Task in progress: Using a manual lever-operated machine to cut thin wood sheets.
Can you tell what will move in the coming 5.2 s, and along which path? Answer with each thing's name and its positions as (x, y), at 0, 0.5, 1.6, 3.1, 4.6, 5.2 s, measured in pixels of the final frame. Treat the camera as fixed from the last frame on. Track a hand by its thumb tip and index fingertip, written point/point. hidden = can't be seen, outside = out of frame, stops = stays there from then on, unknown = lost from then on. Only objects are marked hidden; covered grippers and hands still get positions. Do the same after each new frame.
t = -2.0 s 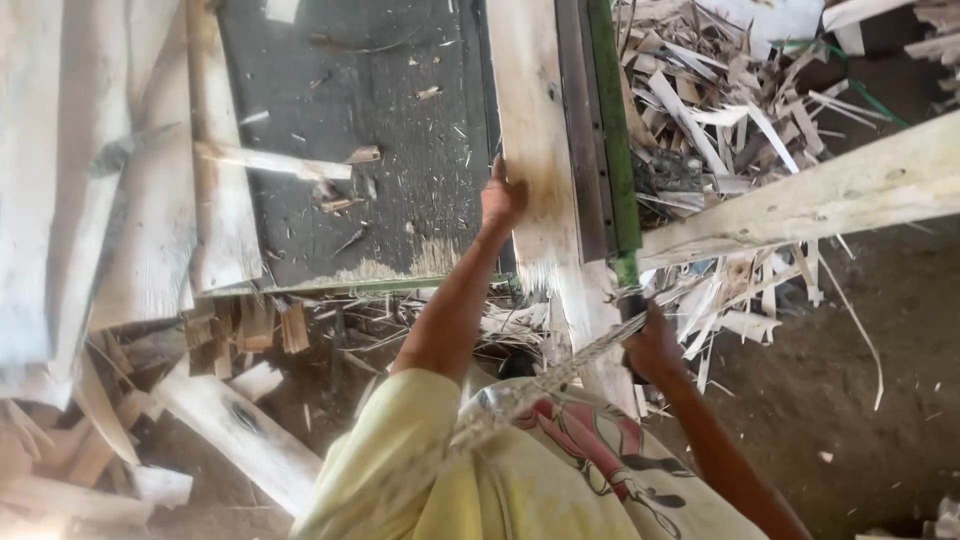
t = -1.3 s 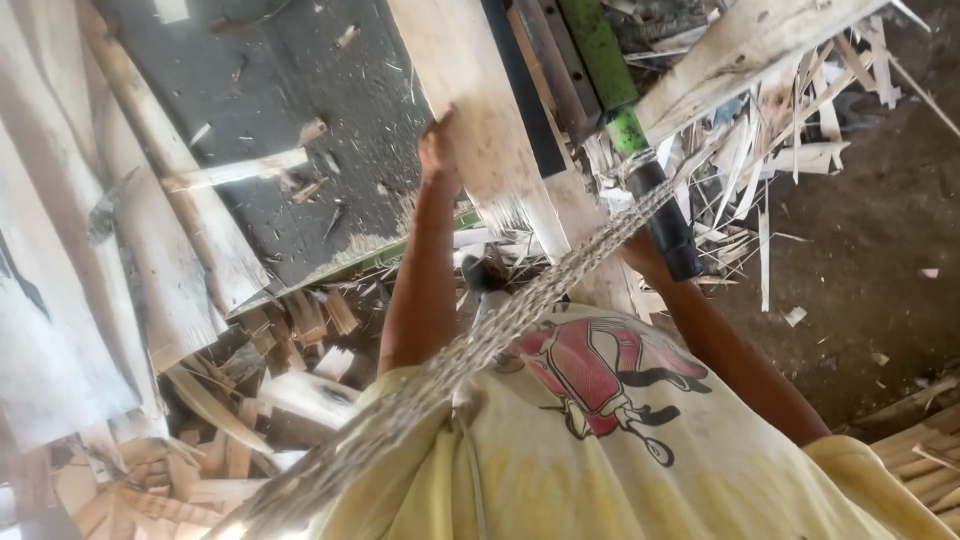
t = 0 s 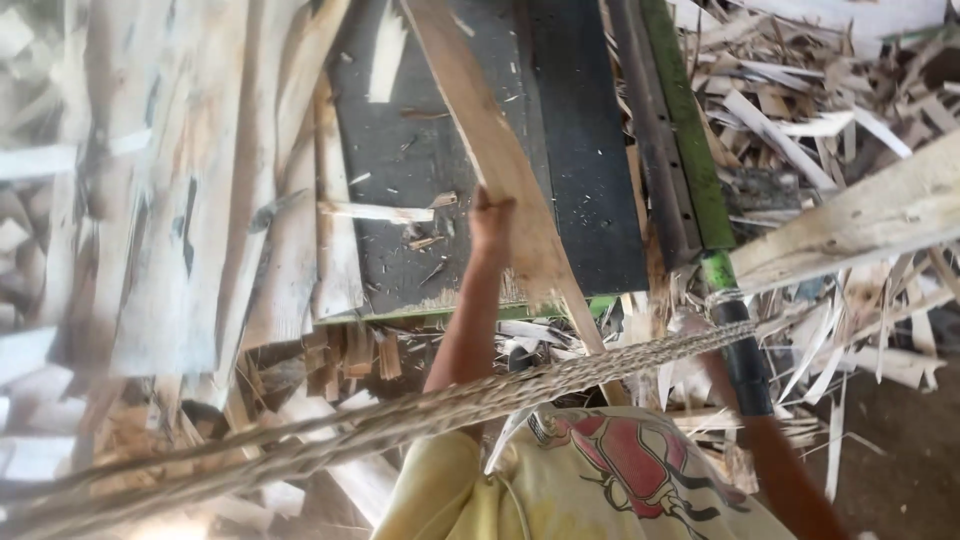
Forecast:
green cutter blade lever with black handle: (693, 187) (693, 187) (684, 185) (662, 190) hidden hidden
long pale wood veneer sheet: (487, 143) (518, 114) (341, 202) (413, 235) (352, 331) (364, 311)
left hand: (513, 199)/(495, 177) (570, 173)/(526, 175) (395, 209)/(383, 209) (465, 243)/(468, 245) (261, 292)/(221, 294) (367, 274)/(350, 280)
right hand: (692, 341)/(699, 313) (624, 326)/(628, 293) (739, 284)/(738, 279) (717, 331)/(707, 316) (570, 364)/(569, 342) (539, 390)/(561, 340)

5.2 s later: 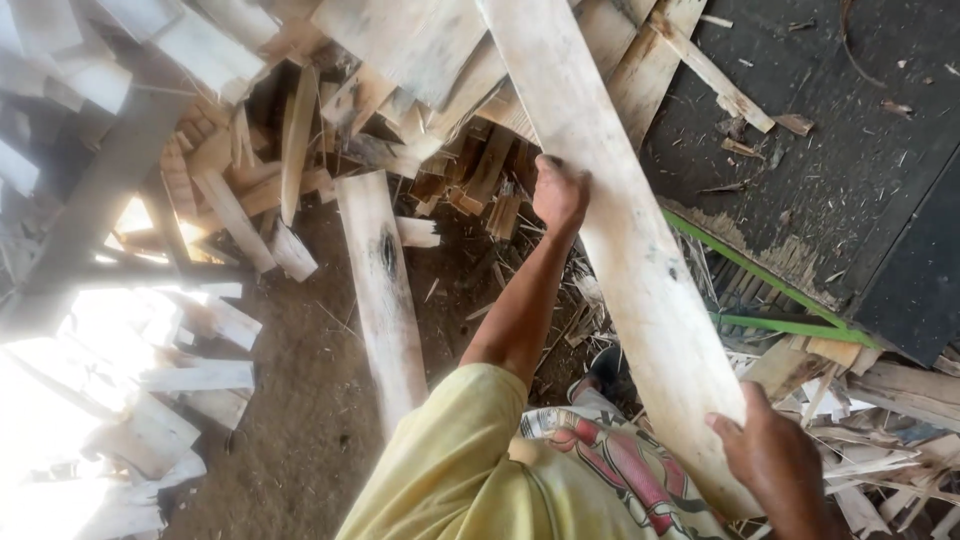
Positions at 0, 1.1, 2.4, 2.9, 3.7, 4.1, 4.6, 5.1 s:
long pale wood veneer sheet: (615, 218) (574, 195) outside hidden hidden hidden hidden hidden
wide stained veneer sheet with a slit: (405, 37) (405, 37) (405, 37) (405, 37) (405, 37) (405, 37) (405, 37) outside
left hand: (583, 174)/(556, 163) (534, 159)/(508, 113) (148, 467)/(117, 500) (423, 395)/(415, 399) (477, 346)/(475, 332) (442, 258)/(432, 235) (353, 145)/(298, 105) (315, 108)/(283, 106)
right hand: (710, 418)/(748, 390) (714, 453)/(727, 433) (241, 414)/(220, 349) (536, 341)/(536, 322) (551, 369)/(550, 351) (536, 350)/(534, 333) (509, 172)/(519, 151) (442, 113)/(477, 101)

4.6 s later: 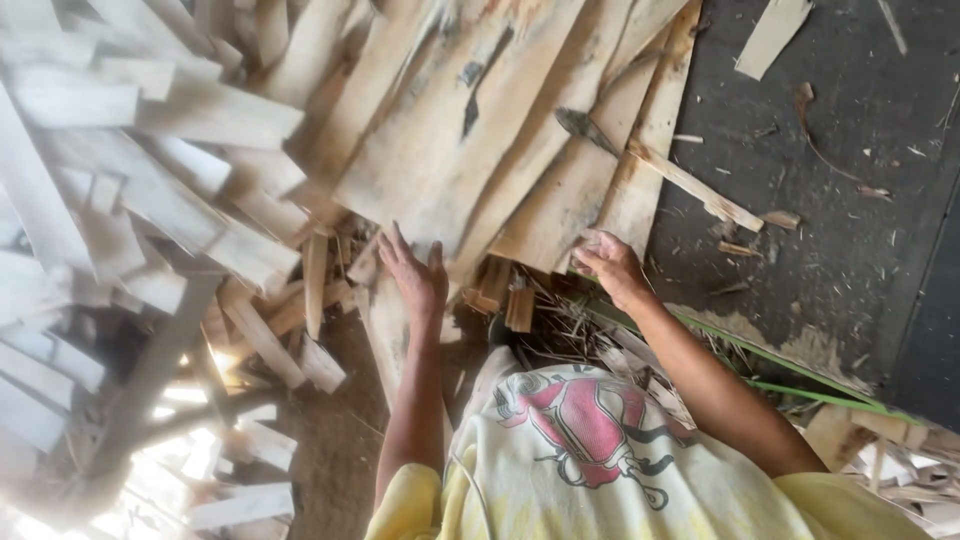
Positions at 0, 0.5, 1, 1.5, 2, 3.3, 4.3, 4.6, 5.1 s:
wide stained veneer sheet with a slit: (458, 112) (513, 64) (520, 56) (677, 107) (654, 82) stops
narrow veneer strip with bark edge: hidden (363, 7) (363, 7) (498, 85) (494, 78) (589, 64) (739, 189) (750, 170) (855, 233)
left hand: (435, 251)/(388, 225) (400, 224)/(369, 223) (400, 229)/(400, 238) (483, 258)/(479, 247) (509, 201)/(466, 165) (505, 191)/(483, 163) (649, 312)/(644, 296) (670, 311)/(671, 299) (720, 351)/(724, 344)
right hand: (578, 257)/(583, 235) (507, 210)/(534, 193) (514, 187)/(523, 189) (721, 241)/(737, 237) (635, 221)/(666, 194) (589, 154)/(594, 149) (674, 304)/(714, 293) (694, 324)/(673, 315) (776, 382)/(774, 367)

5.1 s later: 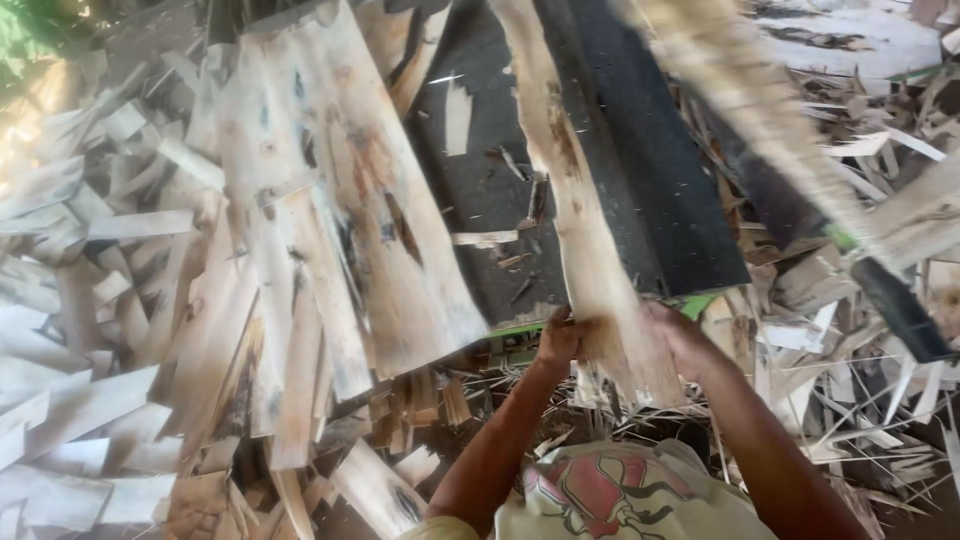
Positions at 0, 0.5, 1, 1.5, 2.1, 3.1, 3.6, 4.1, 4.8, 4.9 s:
green cutter blade lever with black handle: (795, 187) (795, 187) (773, 152) (769, 162) (763, 167) (716, 214) (740, 202) (744, 202) (738, 181) (738, 179)
narrow veneer strip with bark edge: (573, 195) (631, 171) (644, 185) (648, 185) (651, 198) (650, 202) (644, 197) (648, 203) (609, 175) (607, 172)
left hand: (590, 322)/(594, 313) (650, 330)/(649, 331) (671, 324)/(664, 318) (676, 331)/(663, 325) (677, 312)/(670, 308) (663, 280)/(650, 273) (659, 263)/(644, 257) (660, 263)/(645, 259) (657, 301)/(610, 264) (657, 307)/(609, 267)
right hand: (638, 316)/(641, 300) (695, 328)/(714, 311) (820, 340)/(811, 311) (831, 339)/(822, 303) (825, 332)/(820, 301) (765, 376)/(767, 345) (790, 359)/(794, 336) (788, 360)/(797, 341) (787, 367)/(792, 334) (783, 365)/(790, 335)

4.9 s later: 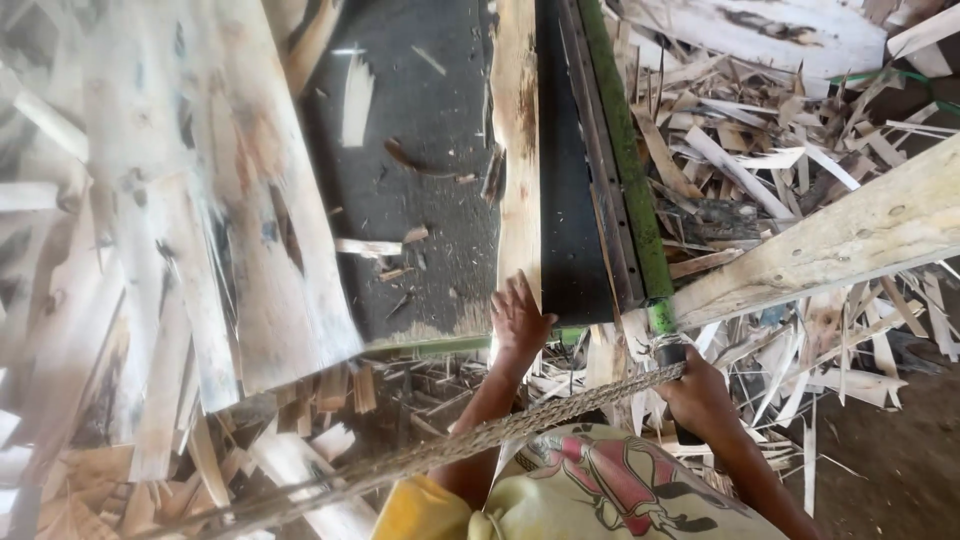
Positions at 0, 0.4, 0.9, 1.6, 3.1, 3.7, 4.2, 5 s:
green cutter blade lever with black handle: (631, 195) (641, 194) (643, 204) (625, 213) (605, 222) (605, 233) (608, 230) (619, 240)
narrow veneer strip with bark edge: (518, 165) (501, 157) (541, 196) (587, 194) (580, 218) (570, 213) (577, 202) (567, 206)
left hand: (557, 311)/(515, 267) (502, 291)/(497, 267) (550, 362)/(545, 340) (598, 380)/(593, 362) (598, 356)/(576, 326) (586, 338)/(567, 309) (586, 297)/(572, 275) (570, 264)/(557, 250)
right hand: (660, 382)/(674, 350) (648, 378)/(668, 348) (672, 369)/(681, 348) (700, 369)/(701, 342) (694, 368)/(700, 345) (669, 371)/(673, 354) (673, 371)/(691, 341) (677, 378)/(691, 342)

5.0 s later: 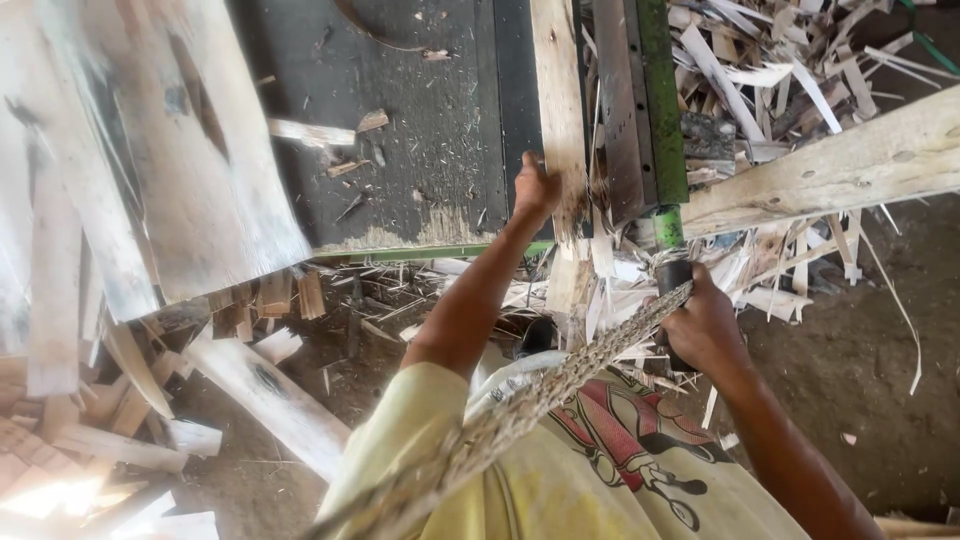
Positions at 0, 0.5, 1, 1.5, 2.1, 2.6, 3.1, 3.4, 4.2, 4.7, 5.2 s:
green cutter blade lever with black handle: (657, 143) (710, 112) (710, 112) (710, 112) (692, 150) (675, 155) (654, 166) (694, 121) stops
narrow veneer strip with bark edge: (559, 105) (551, 124) (531, 88) (531, 57) (299, 127) (314, 150) (285, 160) (288, 208) (340, 69) hidden hidden
left hand: (553, 176)/(541, 158) (544, 217)/(546, 203) (545, 207)/(544, 200) (544, 144)/(535, 141) (447, 139)/(444, 139) (467, 144)/(468, 148) (468, 168)/(467, 168) (478, 242)/(493, 244) (378, 125)/(378, 127) (400, 69)/(371, 35) (455, 248)/(454, 235)
right hand: (656, 308)/(676, 272) (654, 256)/(633, 242) (602, 271)/(604, 274) (591, 307)/(595, 274) (677, 321)/(693, 263) (647, 325)/(667, 276) (659, 324)/(661, 290) (635, 300)/(630, 291) (533, 338)/(531, 328) (465, 240)/(460, 199) (553, 344)/(543, 325)

